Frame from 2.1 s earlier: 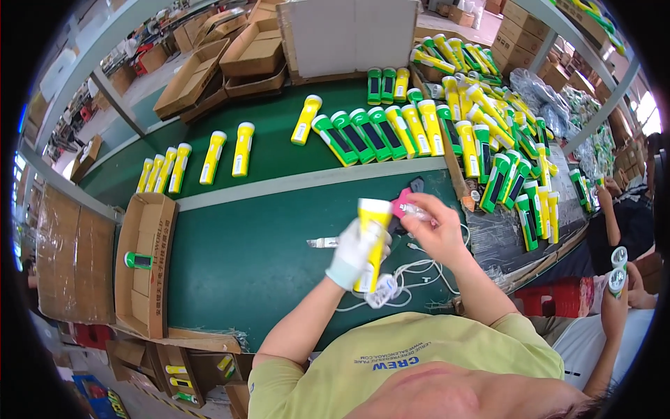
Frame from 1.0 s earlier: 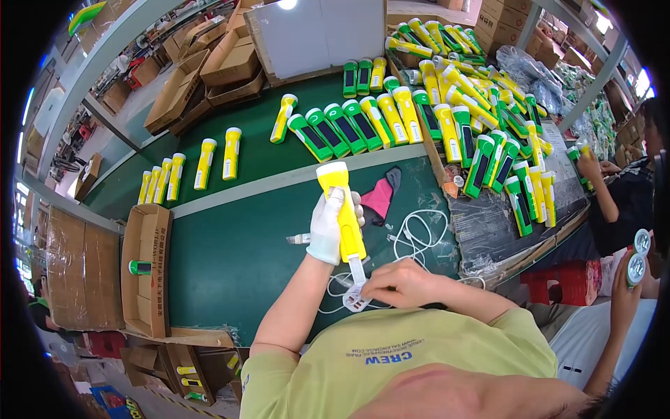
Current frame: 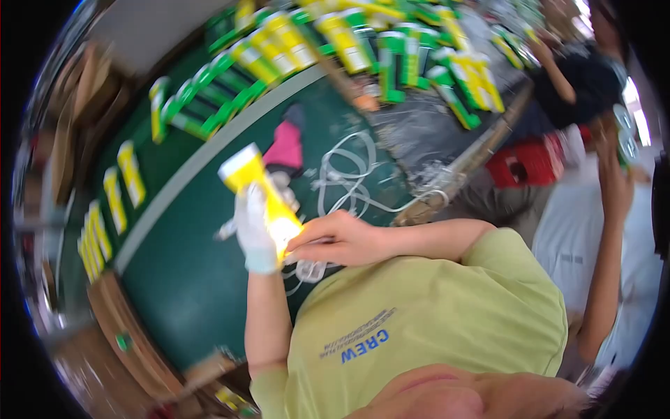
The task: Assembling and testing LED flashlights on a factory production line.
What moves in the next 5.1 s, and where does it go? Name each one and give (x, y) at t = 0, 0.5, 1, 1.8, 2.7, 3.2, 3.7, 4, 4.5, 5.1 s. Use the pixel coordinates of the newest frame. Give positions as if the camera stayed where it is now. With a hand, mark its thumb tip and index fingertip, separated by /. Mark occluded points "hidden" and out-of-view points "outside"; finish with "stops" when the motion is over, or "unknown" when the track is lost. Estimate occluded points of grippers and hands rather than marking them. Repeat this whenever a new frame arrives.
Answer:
yellow and green flashlight: (267, 204) (286, 205) (288, 236) (269, 226) (263, 206) (262, 159) (238, 209) (252, 199) (239, 190) (295, 170)
white charging cable: (348, 173) (359, 161) (334, 181) (321, 176) (337, 201) (343, 188) (331, 200) (330, 166) (335, 180) (345, 188)
left hand: (253, 185)/(263, 178) (274, 187)/(284, 176) (251, 217)/(297, 191) (281, 217)/(258, 195) (193, 191)/(201, 162) (219, 191)/(190, 150) (212, 189)/(235, 180) (233, 182)/(250, 177) (221, 171)/(236, 162) (261, 143)/(303, 144)
right hand: (303, 259)/(290, 254) (335, 222)/(322, 218) (311, 203)/(299, 201) (299, 209)/(289, 206) (285, 146)/(292, 153) (292, 94)/(305, 125) (304, 171)/(293, 171) (284, 210)/(268, 210) (319, 263)/(304, 268) (313, 139)/(303, 139)

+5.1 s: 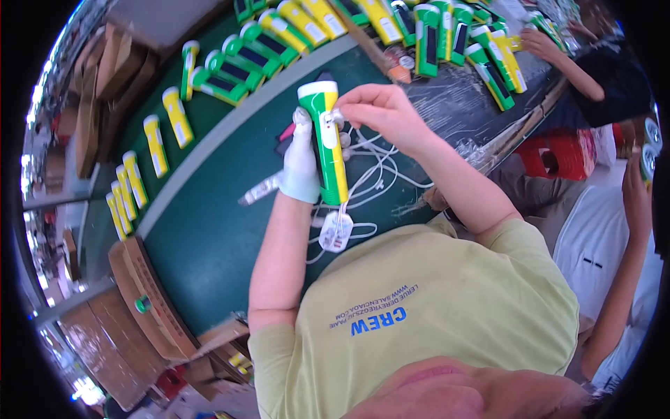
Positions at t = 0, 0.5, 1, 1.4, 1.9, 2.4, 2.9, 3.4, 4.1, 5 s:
yellow and green flashlight: (327, 142) (353, 129) (330, 116) (320, 120) (325, 149) (357, 87) (344, 148) outside hidden hidden
yellow and green flashlight: (156, 145) (156, 145) (156, 145) (156, 145) (156, 145) (156, 145) (156, 145) (156, 145) (156, 145) (175, 129)
white charging cable: (375, 162) (390, 160) (374, 148) (382, 144) (383, 148) (378, 178) (379, 142) (410, 121) (387, 153) (379, 147)
left hand: (294, 114)/(335, 117) (347, 97)/(357, 103) (296, 87)/(327, 87) (277, 92)/(329, 83) (301, 110)/(319, 109) (322, 111)/(344, 103) (340, 147)/(349, 136) (302, 145)/(334, 128) (309, 141)/(338, 128) (165, 146)/(175, 145)
right hand: (345, 113)/(335, 113) (377, 105)/(369, 103) (367, 161)/(353, 134) (373, 206)/(374, 198) (374, 206)/(382, 199) (359, 142)/(384, 139) (359, 192)/(363, 167) (441, 24)/(447, 16) (382, 117)/(390, 114) (369, 109)/(378, 106)

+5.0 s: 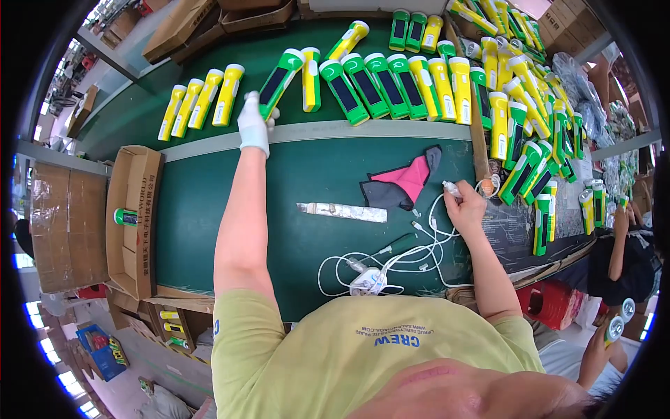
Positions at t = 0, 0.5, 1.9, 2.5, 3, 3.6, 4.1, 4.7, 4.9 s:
yellow and green flashlight: (276, 86) (351, 161) (363, 193) (393, 227) (420, 199) (370, 175) (381, 188) stops
white charging cable: (437, 225) (440, 231) (438, 248) (431, 251) (440, 249) (430, 249) (431, 227) stops
left hand: (255, 93)/(263, 99) (289, 143)/(306, 159) (357, 163)/(374, 167) (410, 236)/(407, 210) (425, 215)/(413, 176) (359, 139)/(376, 148) (380, 153)/(388, 154) stops
right hand: (448, 190)/(456, 193) (453, 190)/(466, 193) (435, 203)/(430, 192) (424, 262)/(439, 247) (417, 178)/(424, 170) (427, 206)/(421, 200) (378, 283)/(374, 278) stops

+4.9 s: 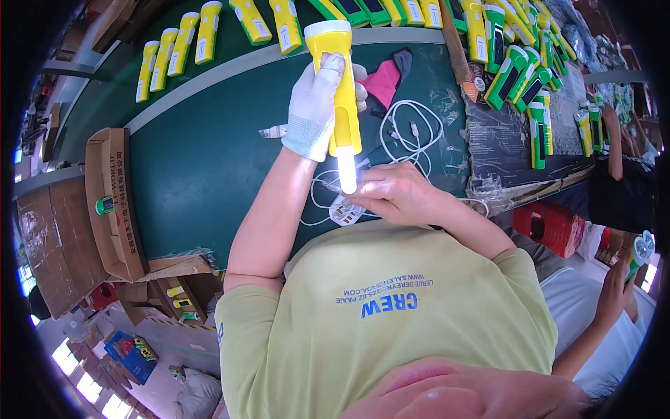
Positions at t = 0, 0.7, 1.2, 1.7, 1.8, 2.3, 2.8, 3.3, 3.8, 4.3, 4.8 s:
yellow and green flashlight: (337, 89) (356, 122) (355, 125) (355, 111) (349, 97) (550, 74) (543, 35) hidden hidden hidden hidden
yellow and green flashlight: (251, 19) (251, 19) (251, 19) (251, 19) (251, 19) (251, 19) (251, 19) (254, 15) (365, 100) (371, 117) (324, 110)
white charging cable: (410, 134) (417, 161) (408, 171) (414, 121) (414, 114) (426, 147) (433, 135) (432, 141) (433, 149) (417, 173) (436, 147)
left hand: (338, 57)/(348, 58) (327, 71)/(375, 82) (344, 102)/(366, 92) (322, 68)/(359, 69) (310, 64)/(357, 66) (309, 72)/(344, 68) (298, 44)/(278, 35) (269, 14)/(267, 20) (324, 111)/(319, 78) (375, 137)/(366, 91) (310, 77)/(332, 84)
right hand: (360, 201)/(354, 194) (397, 99)/(387, 94) (396, 116)/(389, 109) (369, 153)/(398, 153) (358, 165)/(402, 159) (478, 97)/(469, 89) (535, 41)/(540, 57) (557, 65)/(555, 64) (444, 69)/(421, 65) (398, 139)/(396, 89) (394, 129)/(386, 115)

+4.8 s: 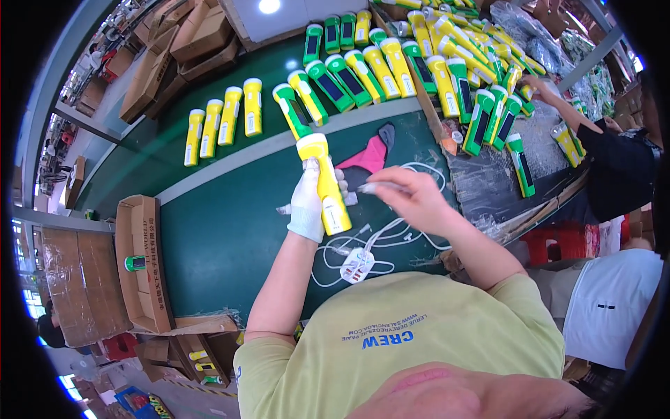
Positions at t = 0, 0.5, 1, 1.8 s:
yellow and green flashlight: (325, 184) (334, 169) (346, 181) (354, 207)
white charging cable: (417, 199) (406, 187) (421, 189) (415, 184)
left hand: (310, 159)/(329, 162) (334, 151)/(339, 147) (322, 167)/(354, 162) (357, 194)/(357, 177)
right hand: (380, 192)/(372, 181) (367, 253)/(355, 248) (366, 216)/(355, 212) (388, 196)/(381, 193)

